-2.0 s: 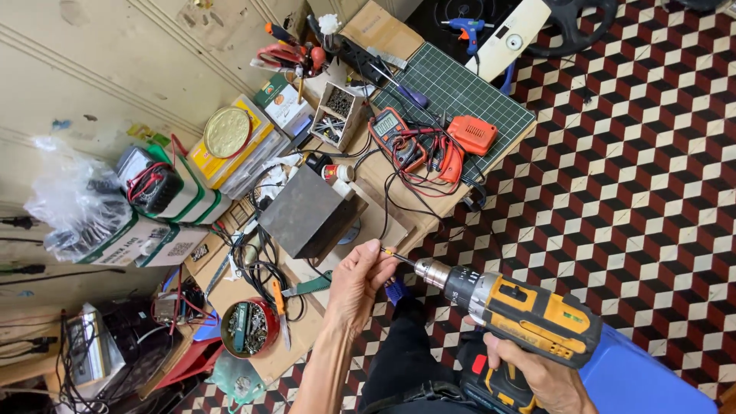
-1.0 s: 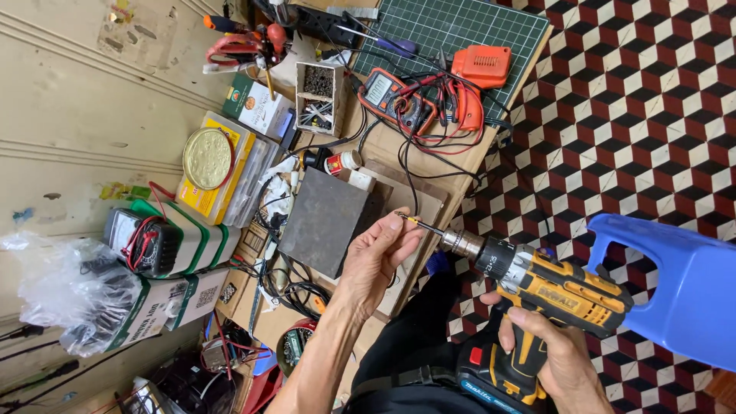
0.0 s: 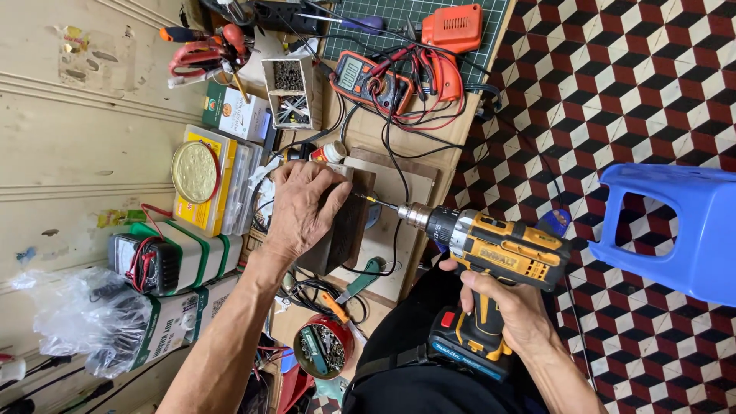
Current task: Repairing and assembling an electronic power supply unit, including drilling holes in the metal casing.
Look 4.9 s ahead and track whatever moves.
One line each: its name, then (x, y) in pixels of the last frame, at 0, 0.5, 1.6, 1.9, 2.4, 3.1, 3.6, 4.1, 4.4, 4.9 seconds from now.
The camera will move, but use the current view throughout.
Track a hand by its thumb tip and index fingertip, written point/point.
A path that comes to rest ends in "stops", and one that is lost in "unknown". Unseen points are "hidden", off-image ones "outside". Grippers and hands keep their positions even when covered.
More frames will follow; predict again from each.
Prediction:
yellow and black cordless drill: (497, 250) (496, 250) (486, 249) (482, 247) (481, 246) (480, 244) (483, 244) (463, 265) (475, 247) (594, 282)
left hand: (347, 190)/(342, 185) (344, 180)/(336, 184) (342, 176)/(331, 188) (342, 174)/(331, 187) (341, 176)/(331, 187) (343, 176)/(332, 188) (345, 177)/(335, 188) (344, 175)/(336, 182) (345, 175)/(338, 179) (347, 268)/(282, 235)
right hand: (468, 276)/(458, 257) (466, 276)/(454, 256) (457, 278)/(447, 256) (455, 274)/(444, 254) (452, 274)/(443, 255) (448, 268)/(443, 261) (450, 268)/(444, 259) (452, 273)/(448, 241) (474, 261)/(460, 225) (564, 308)/(569, 284)

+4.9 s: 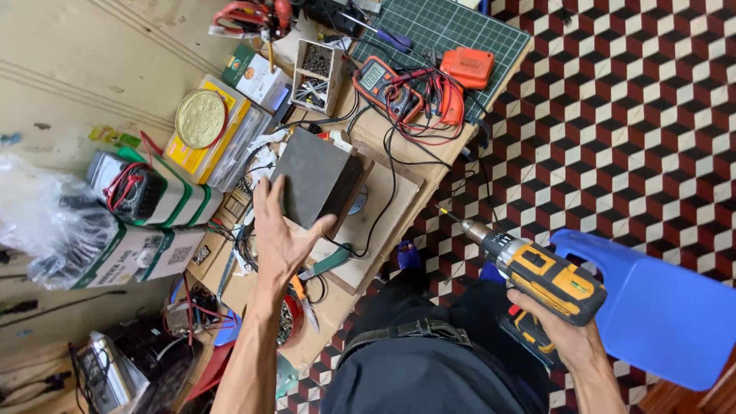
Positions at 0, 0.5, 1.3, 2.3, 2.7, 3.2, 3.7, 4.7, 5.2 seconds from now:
yellow and black cordless drill: (541, 279) (566, 257) (520, 219) (434, 201) (422, 196) (406, 202) (425, 200) (555, 196) (574, 228)
dark metal power supply box: (319, 181) (316, 184) (337, 193) (327, 208) stops
orange-handled knife: (300, 291) (300, 291) (300, 291) (300, 291) (300, 291) (328, 308) (295, 140) stops
tangled black cable: (245, 239) (245, 239) (245, 239) (245, 239) (220, 314) (236, 286) (232, 245) (263, 223) (263, 223)
left hand: (332, 222)/(278, 176) (318, 226)/(273, 171) (351, 242)/(303, 189) (282, 304)/(265, 302) (286, 299)/(268, 294) (273, 270)/(276, 275) (241, 255)/(253, 251) (281, 272)/(278, 265) (298, 261)/(305, 247)
right hand: (512, 298)/(520, 280) (543, 284)/(544, 262) (487, 246)/(487, 218) (424, 206)/(412, 182) (412, 211)/(402, 189) (398, 242)/(388, 217) (413, 241)/(406, 212) (538, 226)/(517, 202) unknown

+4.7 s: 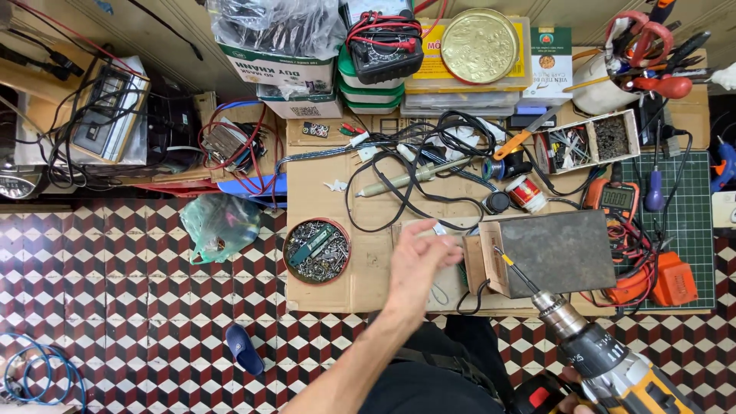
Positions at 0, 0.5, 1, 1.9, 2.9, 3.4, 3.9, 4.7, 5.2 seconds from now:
yellow and black cordless drill: (627, 385) outside outside (600, 408) (599, 388) (605, 392) (608, 393) (615, 397) (609, 395)
dark metal power supply box: (547, 254) (547, 254) (547, 254) (547, 254) (547, 254) (575, 222) (568, 217) stops
left hand: (447, 240)/(437, 224) (537, 290)/(538, 276) (587, 369)/(582, 351) (549, 270)/(549, 259) (559, 268)/(556, 253) (550, 263)/(591, 172) (540, 264)/(576, 164) (550, 265)/(575, 161) (549, 263)/(573, 160)

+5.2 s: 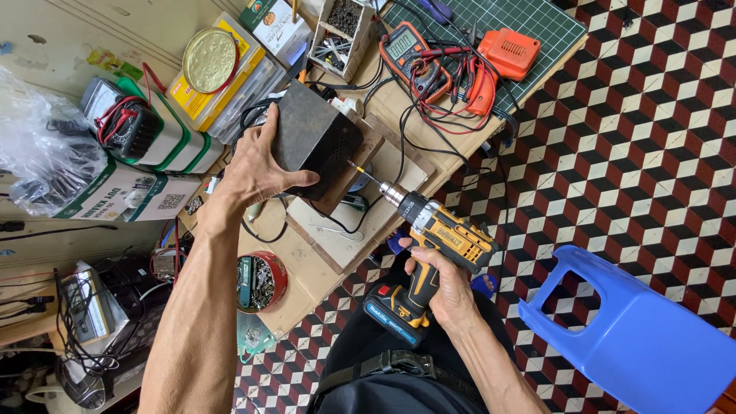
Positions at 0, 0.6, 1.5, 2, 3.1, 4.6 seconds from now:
yellow and black cordless drill: (449, 237) (444, 238) (448, 231) (450, 230) (516, 225) (535, 73)
dark metal power supply box: (315, 140) (317, 138) (323, 138) (323, 139) (342, 145) (343, 176)
left hand: (315, 184)/(269, 106) (317, 186)/(272, 107) (322, 189)/(278, 105) (322, 191)/(278, 107) (335, 196)/(292, 118) (358, 183)/(293, 132)
right hand: (418, 253)/(416, 233) (409, 254)/(408, 238) (413, 245)/(410, 227) (412, 243)/(409, 226) (468, 240)/(470, 219) (506, 87)/(514, 107)

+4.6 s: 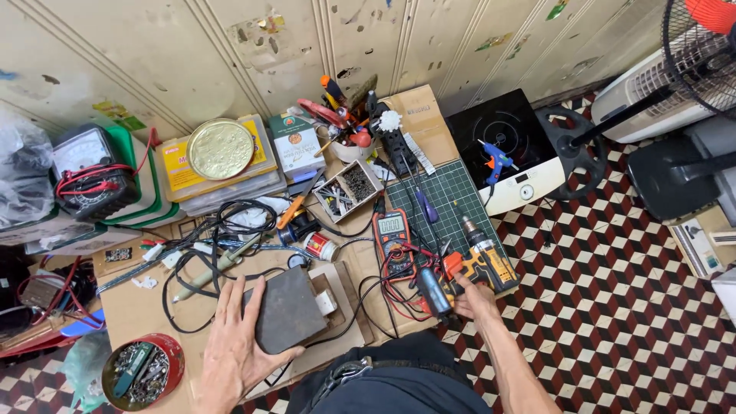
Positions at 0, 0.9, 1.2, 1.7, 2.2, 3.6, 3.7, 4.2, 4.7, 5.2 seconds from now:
yellow and black cordless drill: (483, 265) (490, 270) (461, 267) (468, 269) stops
dark metal power supply box: (289, 309) (290, 320) (290, 320) (293, 314) (289, 319) (302, 317) (300, 317) (287, 337) (279, 336) (276, 333)
left hand: (300, 351)/(260, 276) (223, 321)/(207, 303) (195, 329)/(219, 322) (238, 335)/(230, 314) (248, 355)/(222, 318) (234, 338)/(257, 314) (236, 340)/(255, 318) (227, 379)/(221, 329) (246, 397)/(205, 333) (253, 396)/(202, 360)
right hand: (458, 276)/(458, 289) (469, 275)/(473, 299) (453, 261)/(469, 264) (294, 276)/(305, 276) (285, 308)/(295, 303) (289, 309)/(293, 268) (283, 310)/(290, 268) (280, 350)/(279, 282) (300, 363)/(267, 298) (294, 368)/(269, 287)

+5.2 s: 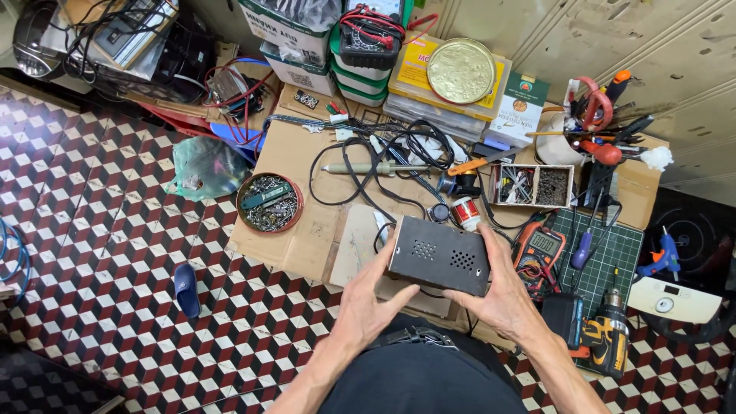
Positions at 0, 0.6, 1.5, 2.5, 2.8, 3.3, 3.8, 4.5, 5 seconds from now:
yellow and black cordless drill: (605, 338) (605, 338) (605, 338) (605, 338) (605, 338) (605, 338) (612, 346) outside outside
dark metal power supply box: (439, 256) (440, 257) (411, 247) (442, 251) stops
left hand: (416, 294)/(397, 235) (401, 275)/(393, 249) (311, 208)/(311, 200) (322, 175)/(319, 179) (324, 168)/(319, 168) (379, 159)/(379, 155) (502, 270)/(499, 256) (579, 254)/(573, 254) (540, 223)/(550, 220)
right hand: (447, 298)/(483, 221) (452, 298)/(474, 229) (402, 254)/(426, 203) (504, 246)/(511, 228) (530, 279)/(537, 262) (674, 409)/(653, 395) (599, 339)/(564, 349) outside outside

